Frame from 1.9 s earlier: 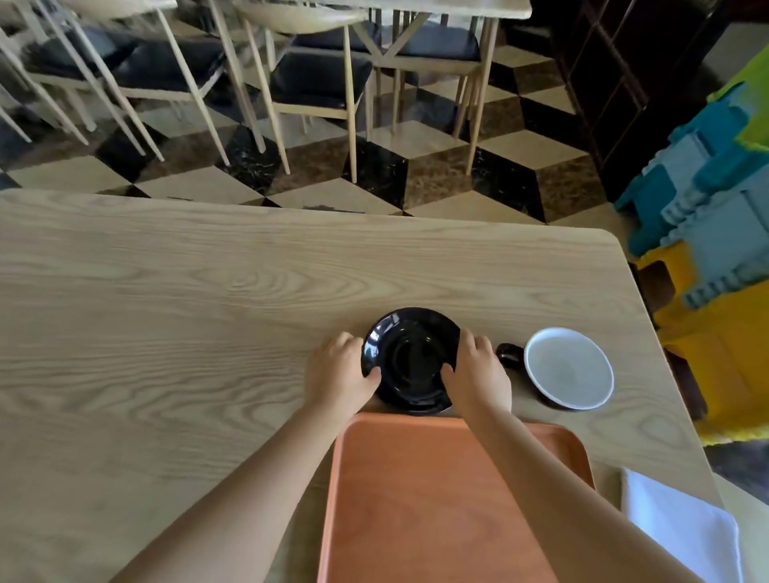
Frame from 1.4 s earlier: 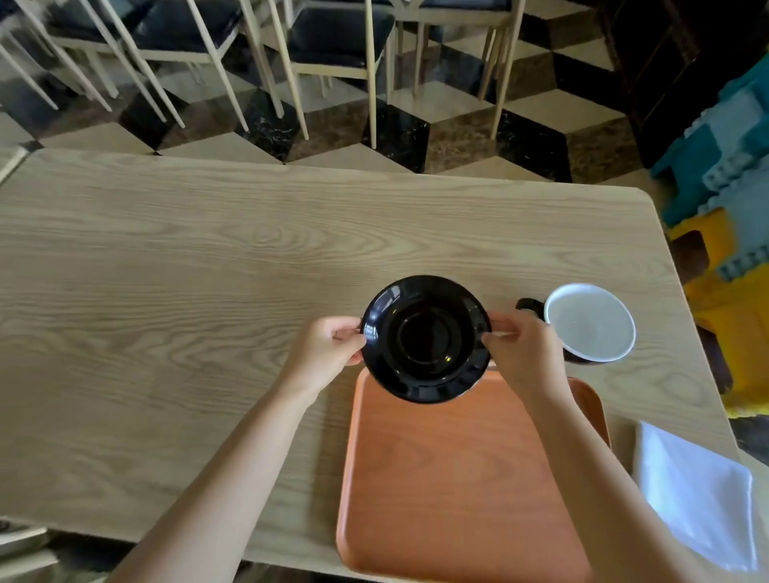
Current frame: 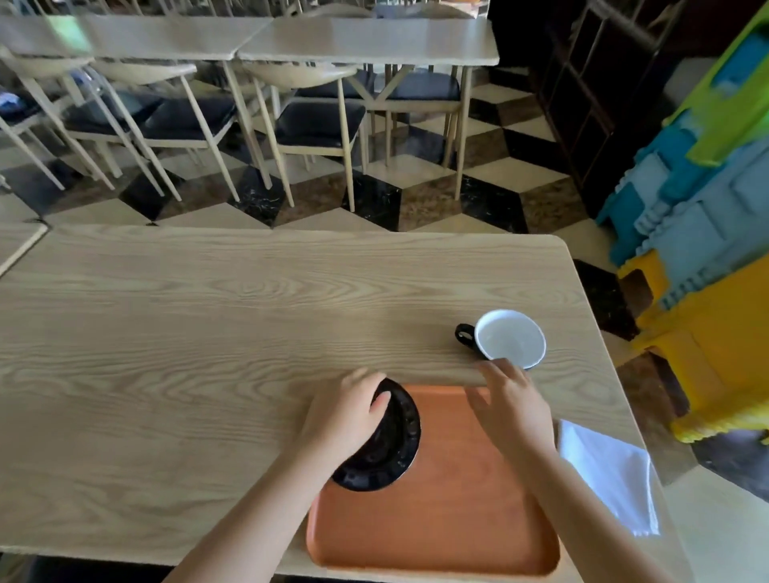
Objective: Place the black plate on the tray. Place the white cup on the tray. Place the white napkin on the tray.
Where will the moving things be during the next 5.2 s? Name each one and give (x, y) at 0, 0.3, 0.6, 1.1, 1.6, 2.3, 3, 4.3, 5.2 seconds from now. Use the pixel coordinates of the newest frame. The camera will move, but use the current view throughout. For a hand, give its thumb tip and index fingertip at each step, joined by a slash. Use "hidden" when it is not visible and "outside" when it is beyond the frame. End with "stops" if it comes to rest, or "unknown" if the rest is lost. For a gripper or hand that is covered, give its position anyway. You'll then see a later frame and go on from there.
white cup with black handle: (508, 339) (508, 339) (508, 339) (510, 353) (508, 399) (506, 405) stops
white folded napkin: (609, 475) (609, 475) (609, 475) (609, 475) (609, 475) (609, 475) (609, 475) (538, 513) (497, 508)
left hand: (388, 383)/(388, 367) (475, 328)/(471, 291) (485, 335)/(482, 303) (476, 354)/(469, 357) (466, 394)/(476, 404) (471, 400)/(468, 387) (614, 575)/(596, 525) (501, 517)/(491, 471) (471, 547)/(476, 504)
right hand: (470, 385)/(476, 364) (535, 339)/(550, 305) (537, 344)/(540, 319) (553, 358)/(535, 335) (552, 399)/(532, 375) (542, 405)/(533, 384) (636, 503)/(642, 462) (578, 518)/(582, 486) (524, 549)/(518, 505)

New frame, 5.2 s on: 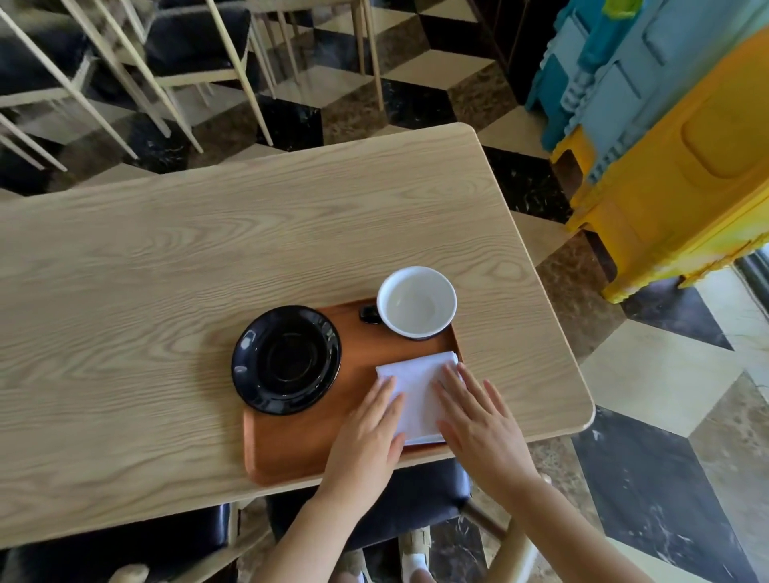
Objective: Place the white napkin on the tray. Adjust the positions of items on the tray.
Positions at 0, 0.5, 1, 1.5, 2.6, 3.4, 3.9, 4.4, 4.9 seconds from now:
black plate: (286, 359) (286, 359) (290, 365) (296, 385) (288, 388) stops
white cup with black handle: (416, 303) (416, 303) (416, 303) (416, 303) (416, 303) (393, 319) stops
left hand: (402, 434)/(403, 398) (315, 424)/(309, 384) (282, 450)/(282, 413) (285, 478)/(285, 434) (380, 302)/(368, 297) (359, 324)/(359, 304) (410, 451)/(414, 407) (400, 478)/(399, 429) (396, 480)/(396, 433)
right hand: (446, 424)/(442, 389) (353, 406)/(348, 376) (328, 423)/(325, 399) (332, 446)/(326, 418) (445, 302)/(450, 273) (433, 307)/(416, 286) (441, 420)/(436, 377) (430, 416)/(428, 395) (425, 431)/(422, 398)

